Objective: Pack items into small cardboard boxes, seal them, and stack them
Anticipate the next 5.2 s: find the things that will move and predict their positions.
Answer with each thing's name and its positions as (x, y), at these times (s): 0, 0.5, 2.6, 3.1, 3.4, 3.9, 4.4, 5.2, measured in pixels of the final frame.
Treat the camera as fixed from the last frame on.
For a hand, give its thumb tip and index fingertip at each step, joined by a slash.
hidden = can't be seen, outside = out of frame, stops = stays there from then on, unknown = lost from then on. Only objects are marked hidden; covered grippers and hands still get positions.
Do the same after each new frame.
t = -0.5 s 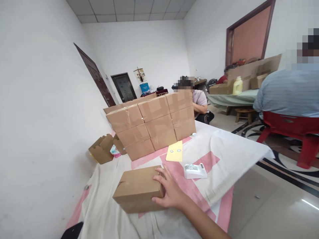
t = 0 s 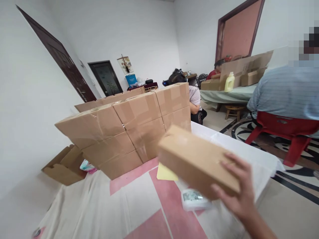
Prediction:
closed small cardboard box: (198, 163) (191, 125) hidden hidden hidden hidden hidden hidden
small cardboard box with flaps: (65, 166) (65, 166) hidden (62, 224) (62, 224) (62, 224) (60, 223) outside
teal and pink wet wipes pack: (88, 167) (88, 167) (126, 214) (133, 209) (134, 209) (121, 230) (128, 234) (84, 227)
right hand: (213, 181)/(221, 164) (188, 122)/(191, 118) (110, 211)/(111, 200) (116, 201)/(120, 203) (118, 200)/(122, 202) (101, 221)/(115, 216) (114, 213)/(120, 206) (57, 215)/(61, 206)

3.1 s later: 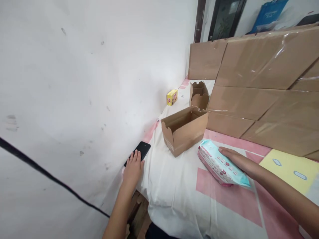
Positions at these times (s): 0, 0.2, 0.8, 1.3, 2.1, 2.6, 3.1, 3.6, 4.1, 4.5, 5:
small cardboard box with flaps: (185, 130) (185, 130) (185, 130) (186, 129) (234, 185) (240, 188) (238, 187) (234, 194) (227, 184) (228, 189) (226, 190)
teal and pink wet wipes pack: (222, 165) (222, 165) (215, 170) (230, 181) (263, 160) (212, 176) (218, 185) (218, 186) (214, 182) (232, 179) hidden
black smartphone: (139, 153) (142, 149) (150, 136) stops
left hand: (142, 161)/(140, 152) (146, 153)/(146, 146) (163, 137)/(162, 132) (182, 145)/(159, 127) (204, 194)/(192, 147) (207, 200)/(194, 151) (204, 198)/(196, 153) (202, 195)/(198, 154) (204, 192)/(197, 155) (202, 176)/(206, 169) (203, 173)/(206, 171)
right hand: (217, 149)/(213, 151) (218, 150)/(214, 152) (212, 152)/(214, 157) (236, 161)/(230, 158) (289, 138)/(258, 128) (226, 182)/(220, 177) (241, 191)/(240, 194) (238, 192)/(229, 194) (227, 185)/(231, 186) outside/(276, 198) (275, 208)/(267, 191)

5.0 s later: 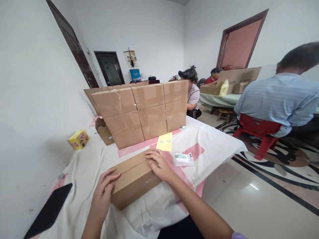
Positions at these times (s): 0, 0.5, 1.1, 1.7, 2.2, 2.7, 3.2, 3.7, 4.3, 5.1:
left hand: (113, 181)/(118, 178) (145, 176)/(140, 163) (144, 177)/(139, 164) (145, 177)/(140, 163) (145, 177)/(140, 163) (145, 177)/(139, 164) (145, 177)/(139, 164) (146, 177)/(140, 164) (145, 177)/(139, 163) (145, 175)/(143, 164)
right hand: (150, 163)/(144, 158) (166, 157)/(161, 150) (182, 155)/(184, 155) (190, 155)/(192, 155) (190, 156)/(192, 156) (191, 159)/(194, 160) (190, 159)/(197, 159) (191, 158)/(195, 159) (193, 161)/(196, 159) (150, 154)/(153, 157)

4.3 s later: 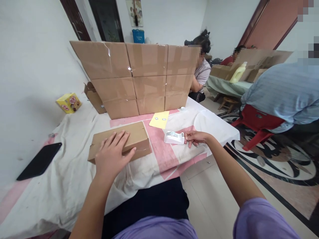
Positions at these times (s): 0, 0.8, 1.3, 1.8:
small cardboard box with flaps: (120, 144) (122, 147) (122, 152) (122, 152)
right hand: (184, 139)/(187, 139) (138, 125)/(142, 128) (136, 129)/(136, 129) (135, 130)/(138, 131)

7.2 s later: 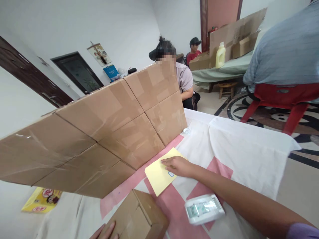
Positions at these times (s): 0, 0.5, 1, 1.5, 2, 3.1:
small blue-bordered white label: hidden (168, 158) (170, 155) (157, 213) (153, 217) (153, 221)
piece of clear tape: hidden hidden (131, 229) outside outside outside
right hand: (166, 169)/(160, 167) (168, 163)/(163, 159) (167, 155)/(169, 156) (165, 217)/(161, 219) (160, 219)/(159, 227) (163, 234)/(155, 222)

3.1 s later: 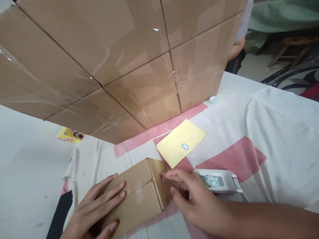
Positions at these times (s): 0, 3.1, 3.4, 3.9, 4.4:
small cardboard box with flaps: (135, 197) (130, 202) (131, 199) (132, 200) (128, 202)
yellow sticker backing sheet: (181, 143) hidden (205, 124) (202, 129) (200, 123)
left hand: (112, 215)/(123, 193) (120, 214)/(126, 196) (122, 213)/(127, 196) (122, 215)/(126, 197) (120, 216)/(124, 199)

